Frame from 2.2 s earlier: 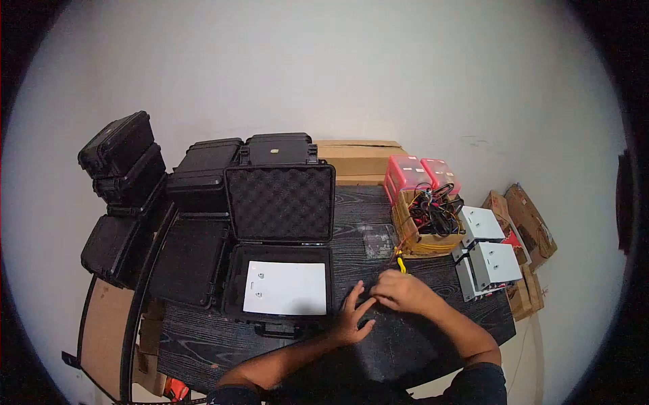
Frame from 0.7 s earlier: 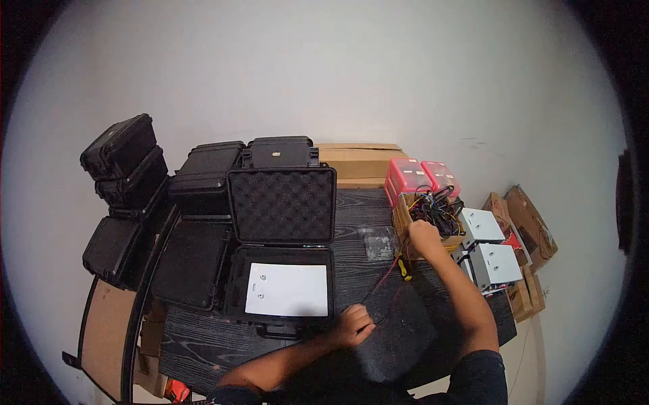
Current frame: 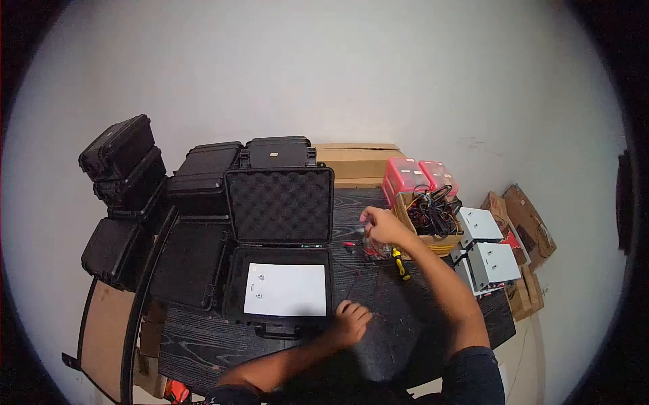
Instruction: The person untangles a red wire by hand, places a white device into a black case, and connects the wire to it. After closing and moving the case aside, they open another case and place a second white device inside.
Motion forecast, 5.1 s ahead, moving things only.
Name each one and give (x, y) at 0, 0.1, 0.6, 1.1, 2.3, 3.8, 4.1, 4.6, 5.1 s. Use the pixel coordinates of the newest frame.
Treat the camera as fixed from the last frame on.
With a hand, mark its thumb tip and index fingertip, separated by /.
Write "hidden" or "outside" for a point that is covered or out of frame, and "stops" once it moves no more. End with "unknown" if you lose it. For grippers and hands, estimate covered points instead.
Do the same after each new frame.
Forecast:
red and black clip wire: (367, 253) (365, 251) (366, 270) (357, 285) (357, 289) (357, 298) (359, 299) (368, 299) (367, 299)
left hand: (367, 325)/(372, 319) (366, 324)/(374, 313) (376, 324)/(370, 297) (380, 334)/(387, 313) (368, 319)/(367, 308) (362, 329)/(369, 319) (358, 330)/(366, 316) (356, 333)/(367, 324) (362, 333)/(368, 327)
right hand: (370, 224)/(364, 219) (367, 224)/(362, 220) (378, 249)/(373, 248) (370, 281)/(367, 282) (380, 309)/(374, 296) (376, 327)/(372, 315) (374, 326)/(373, 316) (382, 323)/(383, 317) (379, 325)/(380, 314)

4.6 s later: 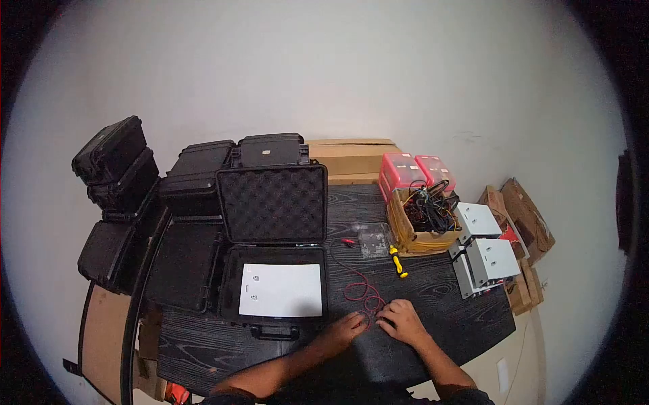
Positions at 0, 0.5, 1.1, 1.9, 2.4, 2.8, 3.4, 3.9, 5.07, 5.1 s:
left hand: (354, 333)/(364, 323) (359, 333)/(366, 326) (363, 330)/(365, 320) (360, 332)/(370, 318) (362, 337)/(368, 323) (363, 334)/(363, 325) (362, 332)/(366, 321) (356, 328)/(366, 319) (367, 336)/(366, 328) (367, 336)/(366, 328)
right hand: (380, 322)/(381, 316) (377, 325)/(377, 313) (374, 336)/(374, 329) (382, 323)/(376, 313) (377, 326)/(375, 316) (380, 323)/(380, 308) (379, 324)/(377, 310) (382, 322)/(380, 309) (376, 329)/(375, 315) (375, 330)/(374, 315)

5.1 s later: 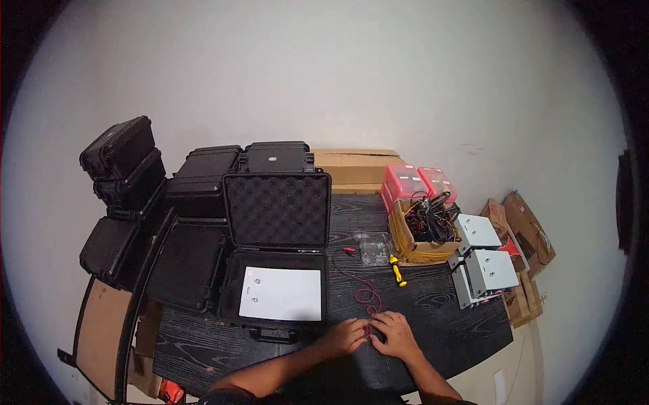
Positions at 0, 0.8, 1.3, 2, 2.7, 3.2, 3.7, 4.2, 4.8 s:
red and black clip wire: (369, 302) (380, 301) (382, 296) (381, 302) (384, 306) (379, 310) (370, 312) stops
right hand: (373, 337)/(372, 322) (380, 328)/(381, 314) (374, 333)/(370, 326) (374, 329)/(374, 324) (386, 325)/(387, 320) (387, 325)/(384, 318) (375, 329)/(371, 319) (377, 326)/(379, 318) (370, 333)/(372, 325)

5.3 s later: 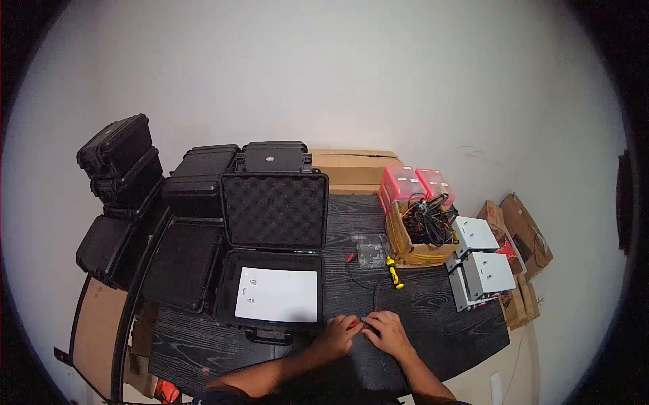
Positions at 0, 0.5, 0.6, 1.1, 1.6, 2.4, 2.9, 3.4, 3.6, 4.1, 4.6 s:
left hand: (351, 339)/(360, 322) (348, 335)/(359, 322) (348, 335)/(359, 322) (358, 336)/(361, 327) (359, 344)/(367, 334) (355, 346)/(364, 336) (354, 340)/(360, 333) (357, 342)/(365, 329) (349, 334)/(358, 317) (353, 338)/(362, 323) (354, 334)/(362, 322)
right hand: (365, 332)/(364, 320) (365, 334)/(363, 324) (368, 331)/(367, 324) (398, 322)/(399, 317) (389, 319)/(387, 314) (380, 324)/(380, 319) (373, 331)/(373, 324) (363, 337)/(364, 328) (362, 336)/(363, 329) (363, 337)/(364, 327) (385, 321)/(386, 315)

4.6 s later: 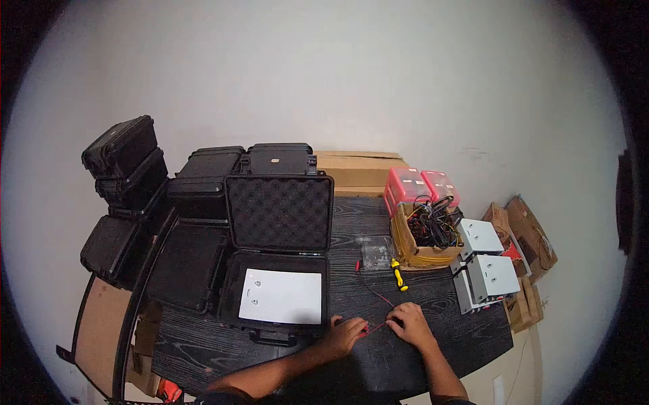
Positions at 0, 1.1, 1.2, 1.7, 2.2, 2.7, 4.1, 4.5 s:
left hand: (357, 336)/(366, 324) (363, 345)/(367, 332) (362, 343)/(366, 332) (355, 339)/(360, 333) (361, 343)/(357, 337) (367, 351)/(363, 341) (361, 345)/(363, 334) (357, 345)/(363, 334)
right hand: (389, 324)/(390, 317) (367, 338)/(368, 327) (368, 337)/(368, 326) (370, 334)/(369, 326) (375, 338)/(377, 332) (382, 328)/(385, 321) (372, 340)/(372, 334) (374, 336)/(372, 328)

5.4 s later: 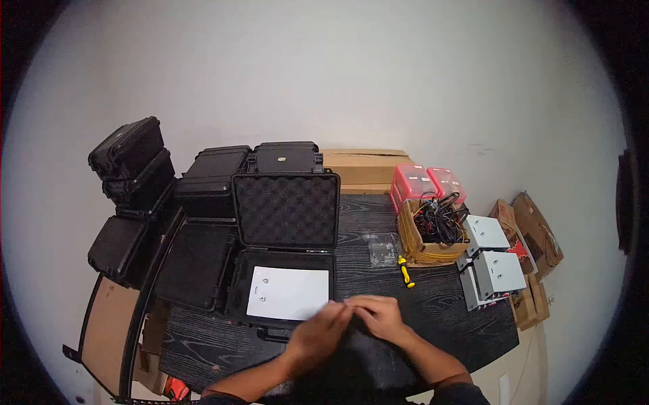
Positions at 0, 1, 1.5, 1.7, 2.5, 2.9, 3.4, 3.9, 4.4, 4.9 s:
red and black clip wire: (347, 308) (238, 294) (238, 295) (238, 295) hidden hidden hidden hidden (238, 299) (238, 299)
left hand: (339, 327)/(348, 309) (235, 298)/(235, 293) (244, 299)/(236, 297) (243, 299)/(238, 295) (242, 300)/(239, 291) (239, 300)/(238, 294) (240, 298)/(238, 291) (241, 299)/(239, 295) (355, 361)/(358, 353) (379, 353)/(379, 349)
right hand: (354, 308)/(349, 300) (241, 293)/(235, 287) (246, 291)/(242, 289) (247, 290)/(243, 289) (251, 276)/(247, 260) (250, 276)/(248, 261) (249, 280)/(246, 269) (370, 237)/(376, 220) (455, 214)/(456, 212) (433, 232)/(433, 225)

